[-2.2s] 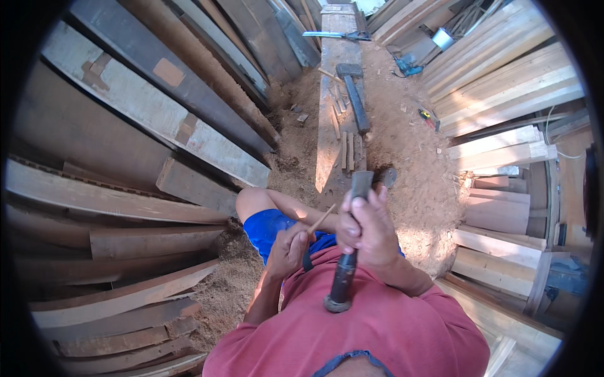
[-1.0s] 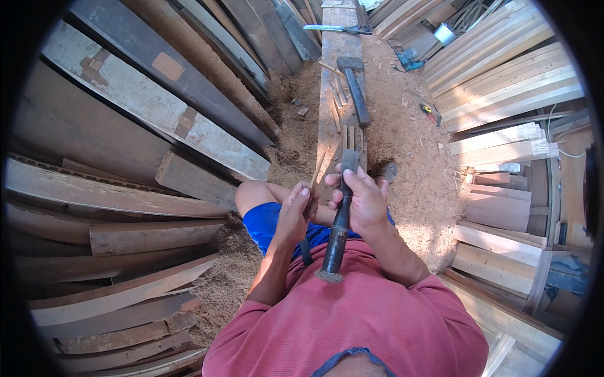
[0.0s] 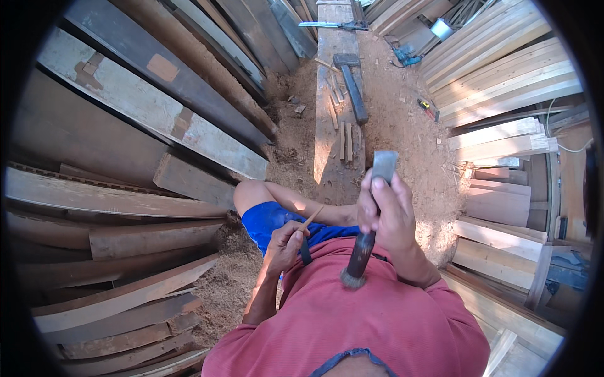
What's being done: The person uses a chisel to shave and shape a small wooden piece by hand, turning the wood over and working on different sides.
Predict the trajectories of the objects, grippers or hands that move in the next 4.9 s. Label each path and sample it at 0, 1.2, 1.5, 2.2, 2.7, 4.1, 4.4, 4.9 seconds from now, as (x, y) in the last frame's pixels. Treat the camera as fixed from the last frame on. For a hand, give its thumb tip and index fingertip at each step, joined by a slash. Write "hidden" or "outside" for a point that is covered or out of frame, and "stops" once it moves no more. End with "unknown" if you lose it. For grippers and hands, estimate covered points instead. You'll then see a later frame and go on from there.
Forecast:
dark-handled chisel: (370, 221) (346, 205) (316, 241) (347, 229) (319, 247) (350, 238) (337, 206) (333, 208)
thin tapered wooden peg: (308, 222) (312, 171) (307, 156) (310, 193) (306, 157) (307, 224) (312, 204) (302, 173)
left hand: (300, 230)/(306, 234) (300, 175)/(314, 187) (294, 164)/(302, 173) (301, 201)/(314, 215) (287, 174)/(301, 184) (307, 227)/(311, 238) (298, 198)/(318, 216) (290, 181)/(309, 190)
right hand: (379, 180)/(366, 185) (350, 166)/(339, 162) (306, 204)/(298, 207) (350, 186)/(341, 188) (305, 212)/(299, 218) (353, 204)/(340, 206) (320, 179)/(313, 175) (335, 167)/(327, 167)

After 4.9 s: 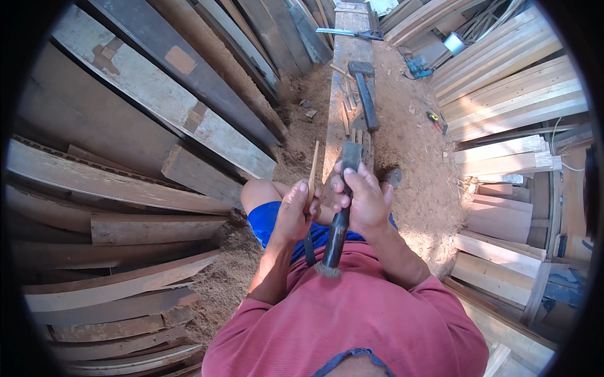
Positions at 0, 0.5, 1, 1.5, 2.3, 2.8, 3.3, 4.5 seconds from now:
dark-handled chisel: (342, 209) (329, 243) (321, 243) (345, 237) (372, 221) (358, 199) (327, 244) (350, 209)
thin tapered wooden peg: (312, 174) (313, 165) (313, 156) (308, 195) (313, 214) (333, 191) (323, 165) (329, 177)
left hand: (301, 181)/(318, 191) (304, 199)/(313, 208) (295, 169)/(309, 180) (297, 206)/(305, 219) (300, 223)/(310, 234) (319, 201)/(333, 215) (302, 176)/(317, 188) (315, 186)/(328, 200)
right hand: (346, 170)/(338, 169) (321, 204)/(315, 210) (309, 202)/(304, 208) (347, 195)/(338, 201) (377, 181)/(364, 179) (348, 170)/(340, 173) (317, 206)/(310, 211) (362, 166)/(353, 164)

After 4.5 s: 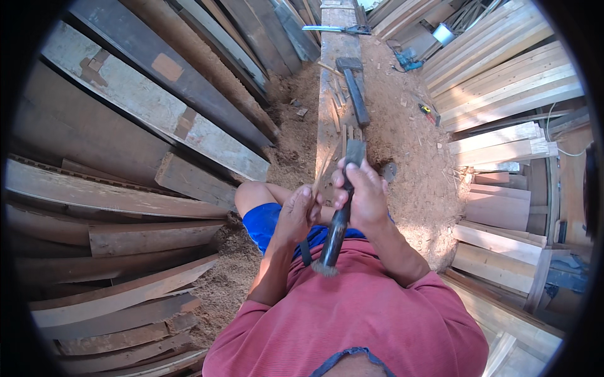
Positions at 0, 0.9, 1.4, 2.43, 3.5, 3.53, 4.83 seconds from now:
dark-handled chisel: (342, 208) (379, 204) (398, 200) (408, 240) (411, 230) (411, 232) (343, 200)
thin tapered wooden peg: (320, 176) (336, 189) (364, 176) hidden hidden hidden hidden
small squared wooden stick: (343, 140) (343, 140) (343, 140) (343, 140) (343, 140) (343, 140) (324, 146)
left hand: (306, 187)/(320, 200) (325, 196)/(324, 188) (346, 190)/(345, 189) (378, 194)/(376, 183) (339, 175)/(332, 172) (336, 174)/(330, 171) (316, 156)/(327, 160)
right hand: (352, 164)/(342, 162) (366, 174)/(360, 183) (400, 167)/(390, 164) (408, 216)/(405, 222) (414, 207)/(412, 214) (412, 210)/(411, 217) (348, 166)/(338, 163)

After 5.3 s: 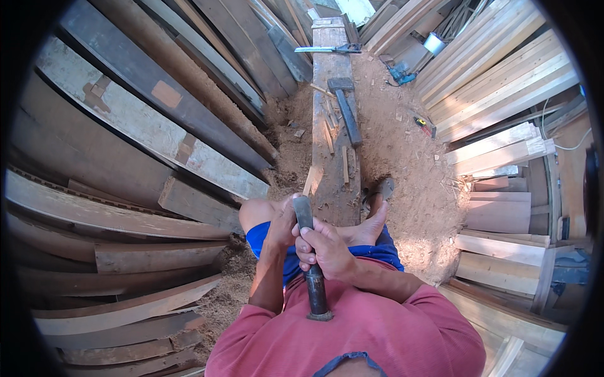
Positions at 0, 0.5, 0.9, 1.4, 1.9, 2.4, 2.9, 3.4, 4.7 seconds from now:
dark-handled chisel: (311, 258) (330, 254) (333, 229) (319, 264) (310, 255) (369, 234) (341, 215) (310, 261) (361, 229)
small squared wooden stick: (307, 190) (306, 184) (305, 179) (304, 193) (300, 174) (309, 253) (320, 209) (300, 188) (306, 253)
left hand: (292, 195)/(306, 203) (308, 225)/(313, 224) (293, 187)/(310, 195) (300, 218)/(308, 232) (285, 190)/(300, 199) (305, 257)/(310, 270) (308, 215)/(324, 227) (290, 205)/(297, 213) (299, 257)/(308, 268)
right hand: (303, 230)/(296, 232) (331, 225)/(326, 229) (335, 196)/(327, 197) (316, 236)/(310, 242) (305, 218)/(299, 223) (371, 205)/(359, 203) (332, 190)/(324, 191) (300, 230)/(295, 233) (365, 201)/(356, 204)

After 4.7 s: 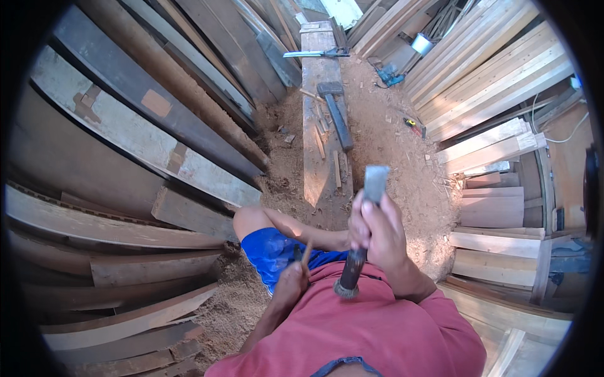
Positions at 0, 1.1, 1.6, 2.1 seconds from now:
dark-handled chisel: (362, 234) (342, 220) (309, 262) (354, 248)
small squared wooden stick: (305, 258) (314, 219) (299, 185) (301, 246)
left hand: (299, 262)/(307, 273) (308, 225)/(316, 230) (288, 200)/(304, 211) (296, 250)/(302, 263)
right hand: (365, 206)/(357, 209) (325, 202)/(323, 198) (307, 219)/(299, 222) (355, 216)/(348, 218)

